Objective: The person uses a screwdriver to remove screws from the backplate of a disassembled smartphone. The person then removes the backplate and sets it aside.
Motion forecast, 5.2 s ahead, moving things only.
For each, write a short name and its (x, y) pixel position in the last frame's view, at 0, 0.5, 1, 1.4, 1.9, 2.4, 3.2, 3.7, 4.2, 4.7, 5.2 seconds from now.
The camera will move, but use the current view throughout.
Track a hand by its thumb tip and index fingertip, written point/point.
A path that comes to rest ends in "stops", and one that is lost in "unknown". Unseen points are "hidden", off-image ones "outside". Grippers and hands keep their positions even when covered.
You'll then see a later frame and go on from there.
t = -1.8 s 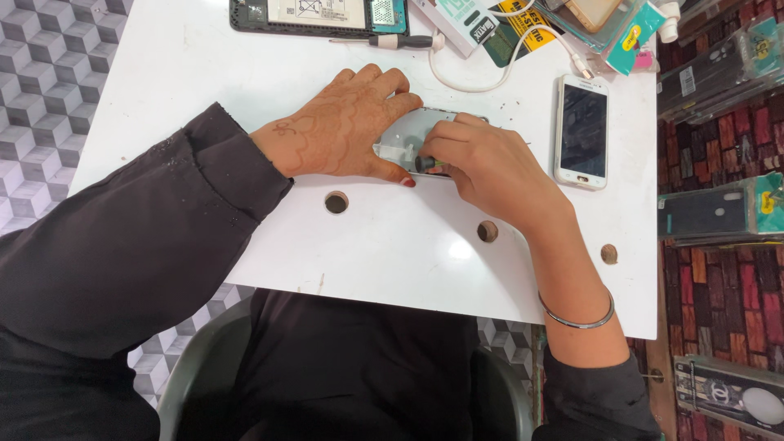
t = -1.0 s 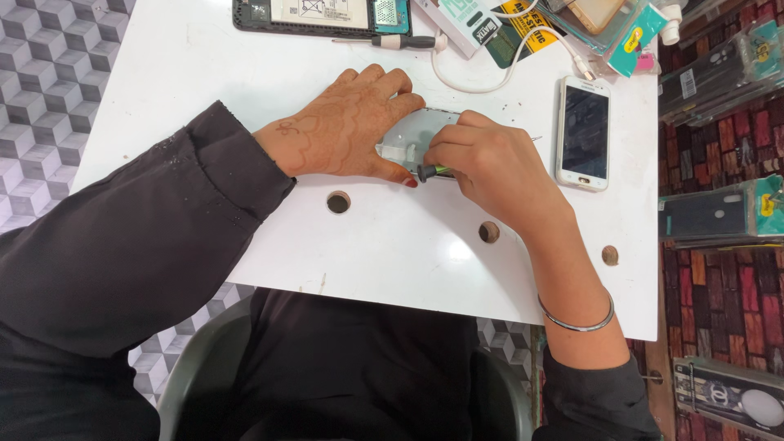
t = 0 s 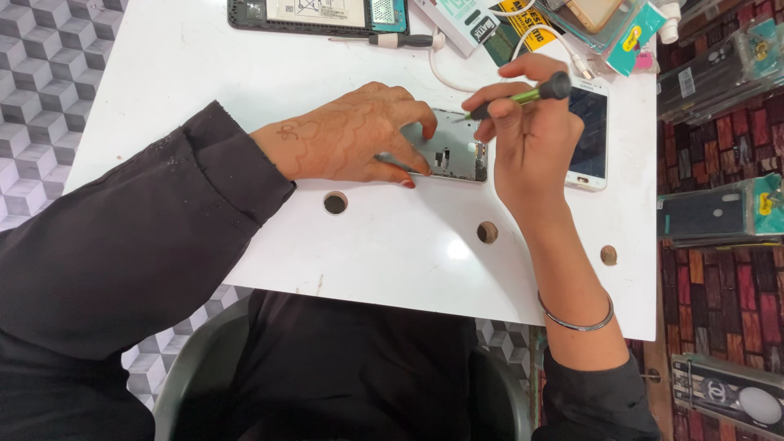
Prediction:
green and black screwdriver: (512, 100) (503, 78) (500, 79) (501, 79) (509, 92) (459, 120) (453, 121) (456, 131) (453, 142) (450, 132) (457, 134)
left hand: (407, 194)/(423, 178) (411, 184)/(419, 172) (410, 186)/(417, 173) (403, 178)/(422, 173) (410, 182)/(405, 176) (406, 184)/(401, 173) (406, 186)/(400, 172) (405, 186)/(401, 171) (406, 186)/(411, 171) (404, 185)/(414, 175) (406, 186)/(436, 139)
right hand: (497, 91)/(504, 74) (472, 89)/(555, 44) (466, 95)/(566, 34) (469, 93)/(571, 41) (477, 106)/(568, 50) (441, 139)/(489, 76) (431, 141)/(476, 75) (438, 148)/(488, 97) (421, 163)/(483, 106) (433, 146)/(482, 96) (457, 129)/(498, 101)

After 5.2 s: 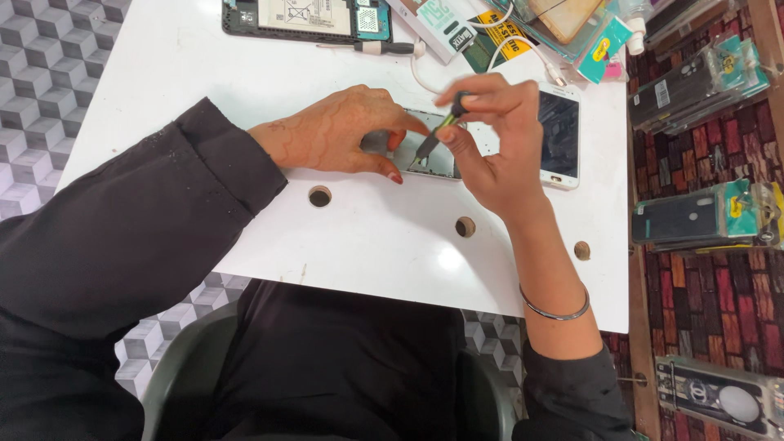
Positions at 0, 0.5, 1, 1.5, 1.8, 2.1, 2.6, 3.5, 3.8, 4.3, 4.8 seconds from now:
green and black screwdriver: (437, 132) (433, 135) (438, 123) (438, 125) (426, 122) (415, 129) (443, 125) (466, 112) (514, 74) (514, 134) (506, 138)
left hand: (394, 185)/(422, 141) (400, 181)/(412, 129) (393, 189)/(407, 130) (393, 188)/(405, 124) (392, 186)/(405, 119) (388, 184)/(403, 120) (378, 188)/(419, 116) (373, 183)/(412, 115) stops
right hand: (438, 128)/(473, 102) (416, 155)/(461, 111) (425, 141)/(458, 112) (416, 148)/(465, 100) (415, 147)/(443, 90) (405, 162)/(429, 99) (436, 132)/(480, 86) (466, 97)/(507, 71) (508, 88)/(515, 58) (505, 151)/(510, 145) (499, 157)/(506, 155)

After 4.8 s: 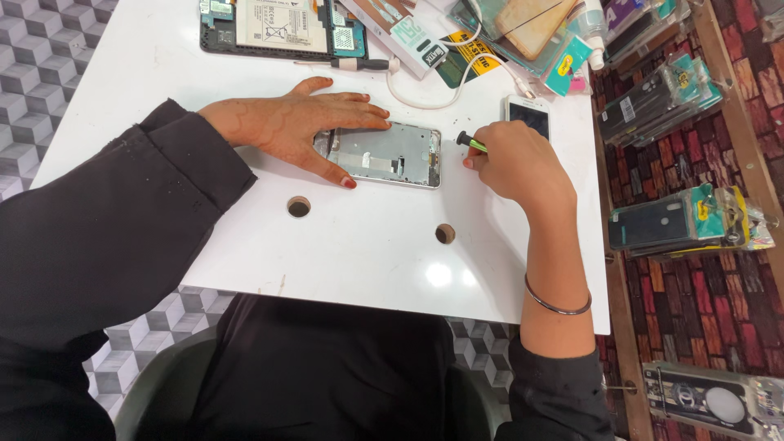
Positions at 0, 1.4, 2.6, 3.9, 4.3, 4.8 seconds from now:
green and black screwdriver: (478, 146) (476, 107) (378, 164) (357, 170) (362, 159) (368, 155)
left hand: (349, 189)/(385, 126) (350, 189)/(384, 126) (327, 203)/(378, 134) stops
right hand: (472, 164)/(479, 163) (453, 122)/(467, 113) (359, 175)/(351, 134) (370, 162)/(342, 142) (379, 155)/(348, 134) (384, 151)/(362, 145)

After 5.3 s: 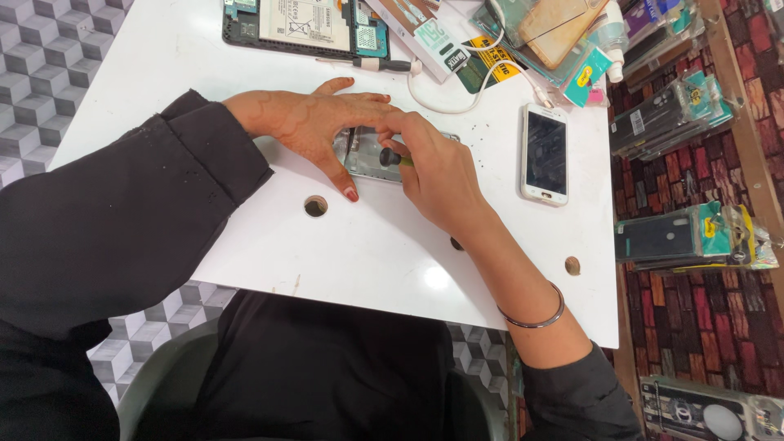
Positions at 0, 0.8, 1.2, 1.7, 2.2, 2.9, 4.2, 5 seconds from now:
green and black screwdriver: (394, 158) (398, 165) (397, 160) (391, 164) (401, 158) (409, 154) (427, 151) (471, 110)
left hand: (348, 204)/(397, 138) (346, 206)/(397, 136) (346, 206)/(397, 141) (357, 196)/(398, 148) (370, 185)/(409, 115) (365, 152)/(395, 107) (368, 152)/(389, 117) (375, 148)/(396, 90)
right hand: (410, 159)/(387, 126) (373, 171)/(388, 138) (378, 166)/(387, 135) (391, 169)/(382, 138) (398, 163)/(396, 131) (386, 160)/(402, 133) (400, 140)/(401, 134) (446, 107)/(479, 90)

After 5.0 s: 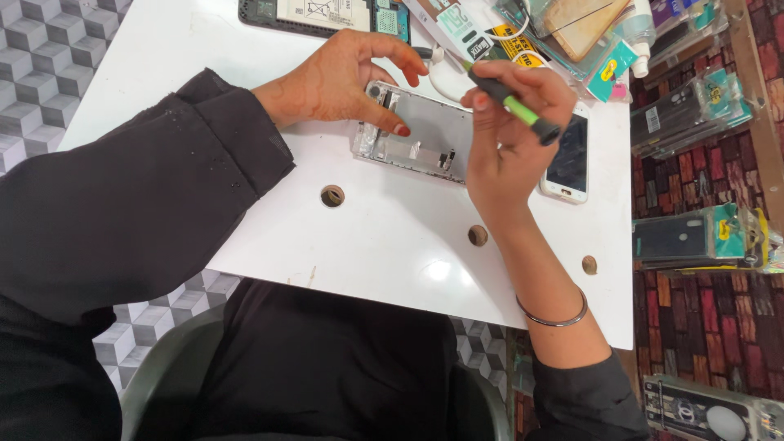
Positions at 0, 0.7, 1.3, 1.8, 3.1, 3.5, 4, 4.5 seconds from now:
green and black screwdriver: (507, 100) (494, 88) (432, 123) (430, 125) (426, 127) (417, 136) (414, 135) (423, 127)
left hand: (399, 137)/(423, 77) (402, 138)/(414, 95) (401, 136)/(415, 96) (403, 136)/(413, 100) (395, 142)/(417, 95) (395, 148)/(413, 100) stops
right hand: (480, 96)/(517, 79) (471, 111)/(566, 65) (417, 140)/(466, 98) (415, 138)/(463, 100) (408, 143)/(457, 101) (416, 146)/(445, 113) (411, 149)/(444, 117) (424, 135)/(460, 107)

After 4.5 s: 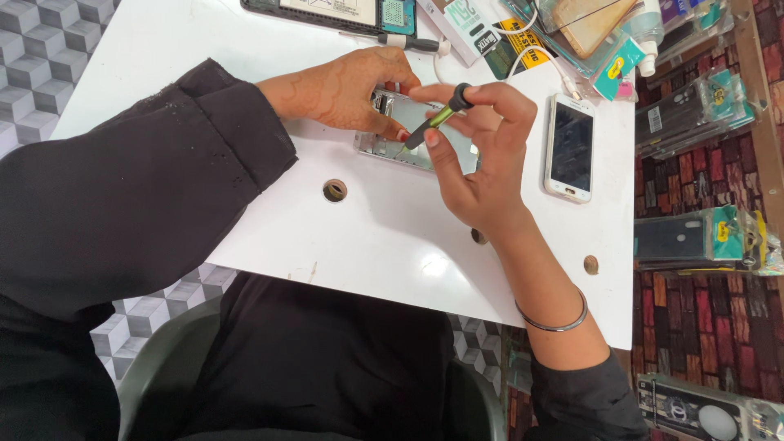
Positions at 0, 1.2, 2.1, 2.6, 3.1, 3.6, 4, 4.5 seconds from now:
green and black screwdriver: (431, 123) (431, 127) (427, 125) (429, 127) (431, 125) (424, 135) (434, 129) (549, 102)
left hand: (401, 142)/(412, 98) (379, 157)/(402, 126) (379, 165)/(383, 154) (377, 166)/(385, 154) (377, 165)/(380, 151) stops
right hand: (431, 131)/(471, 103) (407, 143)/(472, 99) (420, 138)/(461, 94) (426, 141)/(466, 107) (420, 139)/(463, 100) (402, 149)/(458, 105) (415, 136)/(476, 100) (524, 114)/(539, 106)

